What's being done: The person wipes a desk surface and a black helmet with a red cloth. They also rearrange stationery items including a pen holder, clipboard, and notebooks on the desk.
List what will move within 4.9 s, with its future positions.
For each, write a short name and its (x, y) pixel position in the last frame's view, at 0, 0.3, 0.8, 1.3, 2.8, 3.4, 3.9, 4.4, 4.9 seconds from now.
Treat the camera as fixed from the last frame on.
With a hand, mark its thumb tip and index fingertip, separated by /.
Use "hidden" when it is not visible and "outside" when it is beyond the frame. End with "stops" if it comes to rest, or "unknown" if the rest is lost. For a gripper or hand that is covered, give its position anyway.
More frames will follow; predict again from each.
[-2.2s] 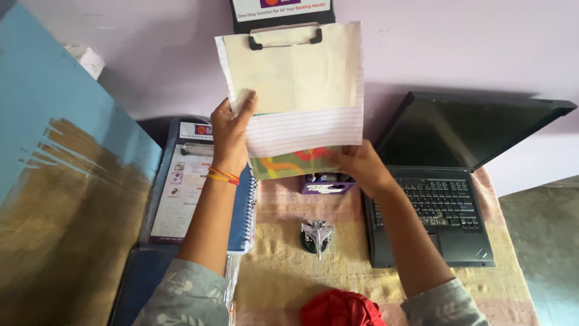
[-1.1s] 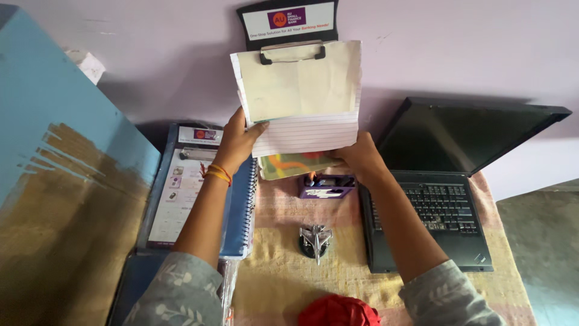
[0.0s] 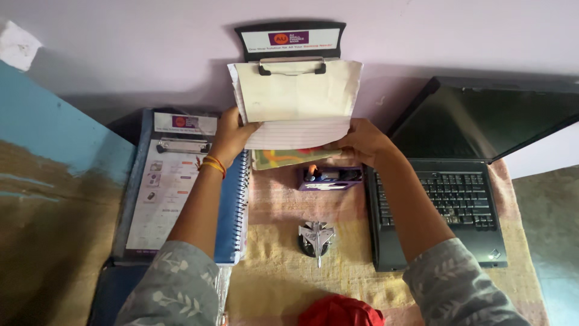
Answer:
black clipboard with cream and lined papers: (295, 100) (297, 115) (299, 120) (297, 120) (295, 111) (296, 117) stops
left hand: (260, 123)/(258, 112) (259, 135)/(259, 124) (265, 142)/(264, 129) (261, 115)/(247, 98) (251, 99)/(249, 96) (253, 106)/(251, 107) stops
right hand: (330, 143)/(327, 131) (322, 153)/(318, 139) (322, 147)/(321, 136) (331, 149)/(327, 133) (328, 121)/(327, 116) (327, 128)/(327, 120) (328, 126)/(328, 120) stops

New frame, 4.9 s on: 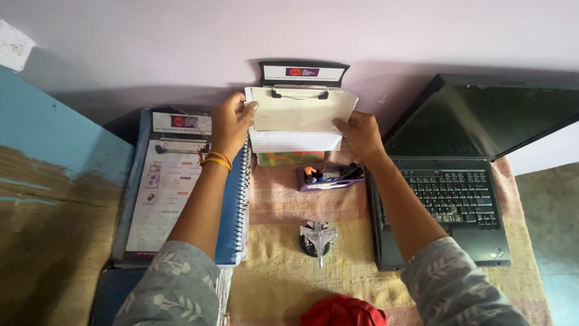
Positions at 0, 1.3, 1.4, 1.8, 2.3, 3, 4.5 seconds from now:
purple pen holder: (330, 179) (334, 186) (334, 187) (331, 196) (333, 198) (329, 201) (329, 201)
silver model jet on round base: (318, 238) (318, 238) (318, 238) (318, 238) (318, 238) (320, 242) (323, 250)
red cloth: (342, 312) (342, 312) (342, 312) (342, 312) (342, 312) (342, 312) outside
left hand: (257, 104)/(253, 106) (315, 209)/(304, 174) (316, 210)/(306, 176) (315, 220)/(303, 184) (317, 222)/(307, 190) (303, 241)/(304, 231) outside/(300, 307)
right hand: (335, 121)/(333, 120) (360, 187)/(366, 171) (359, 185)/(365, 171) (357, 195)/(363, 178) (359, 201)/(364, 184) (344, 252)/(339, 235) outside

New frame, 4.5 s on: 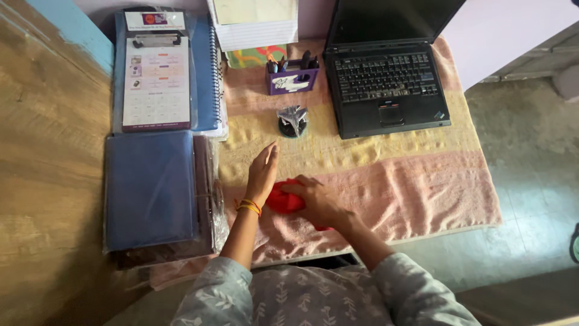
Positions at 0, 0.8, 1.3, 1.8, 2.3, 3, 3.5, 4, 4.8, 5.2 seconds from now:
red cloth: (289, 199) (330, 207) (371, 181) (409, 241) (410, 194) (385, 170) stops
left hand: (275, 149)/(275, 142) (315, 156)/(314, 150) (368, 149)/(364, 143) (386, 155)/(378, 148) (396, 146)/(388, 140) (388, 150)/(377, 141) (392, 149)/(371, 134) (398, 156)/(384, 140) (430, 137)/(412, 121) (436, 133)/(415, 113)
right hand: (291, 216)/(283, 189) (341, 236)/(327, 204) (390, 193)/(379, 174) (431, 240)/(409, 232) (428, 194)/(420, 192) (421, 161)/(422, 141) (463, 180)/(481, 167) (454, 176)/(472, 160) (469, 140)/(470, 127) (477, 135)/(486, 123)

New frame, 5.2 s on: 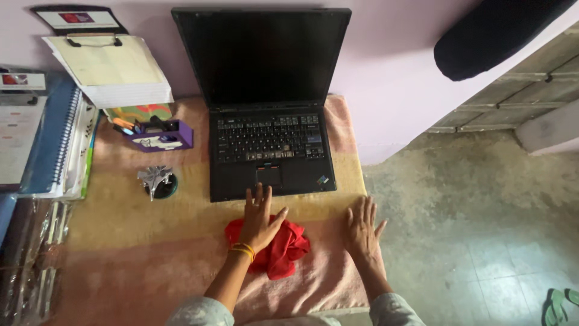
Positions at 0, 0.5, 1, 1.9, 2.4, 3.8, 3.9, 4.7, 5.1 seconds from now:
black laptop: (266, 109) (266, 109) (266, 109) (266, 109) (266, 109) (263, 94) (262, 93) (274, 110) (271, 106)
left hand: (287, 211)/(268, 185) (303, 216)/(291, 189) (302, 220)/(294, 190) (286, 188)/(276, 162) (235, 132)/(224, 119) (231, 133)/(220, 120) (231, 132)/(219, 119) (216, 133)/(216, 138) (218, 134)/(211, 135)
right hand: (349, 212)/(363, 197) (354, 167)/(364, 158) (334, 107)/(334, 99) (329, 96)/(332, 91) (339, 93)/(346, 99) (316, 16)/(317, 2) (332, 21)/(340, 4) (329, 136)/(330, 136) (324, 134)/(329, 130)

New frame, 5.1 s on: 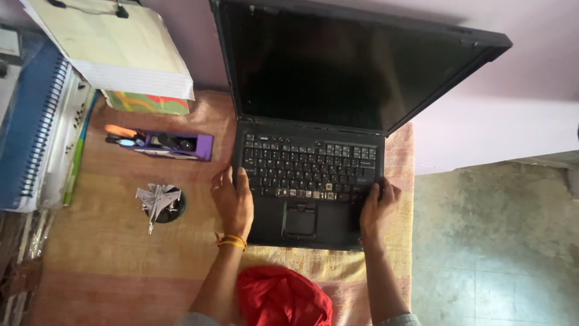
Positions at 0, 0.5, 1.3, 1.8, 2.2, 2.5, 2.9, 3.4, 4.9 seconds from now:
silver model jet on round base: (161, 203) (161, 203) (161, 203) (161, 203) (161, 203) (161, 203) (161, 203) (161, 203) (146, 207)
red cloth: (284, 298) (284, 298) (284, 298) (270, 314) outside outside outside outside (167, 313)
left hand: (242, 170)/(232, 165) (241, 172)/(231, 165) (251, 244)/(231, 217) (193, 299)/(170, 275) outside/(162, 319) outside/(158, 320) outside/(120, 318) outside/(51, 313) (135, 217)/(135, 215)
right hand: (377, 186)/(383, 179) (370, 186)/(384, 179) (367, 246)/(388, 231) outside outside outside outside outside outside

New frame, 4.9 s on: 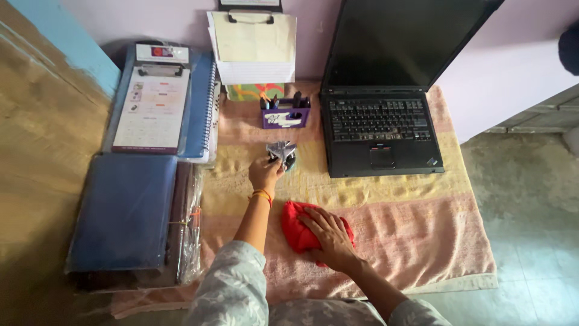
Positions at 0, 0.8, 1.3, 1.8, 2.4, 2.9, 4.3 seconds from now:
purple pen holder: (284, 114) (284, 114) (284, 114) (284, 114) (282, 119) (285, 119) (283, 135)
silver model jet on round base: (281, 155) (282, 162) (280, 170) stops
left hand: (280, 159)/(277, 160) (284, 164)/(283, 160) (278, 166)/(268, 170) (268, 137)/(252, 113) (272, 122)/(263, 109) (277, 121)/(267, 110) (269, 148)/(251, 119)

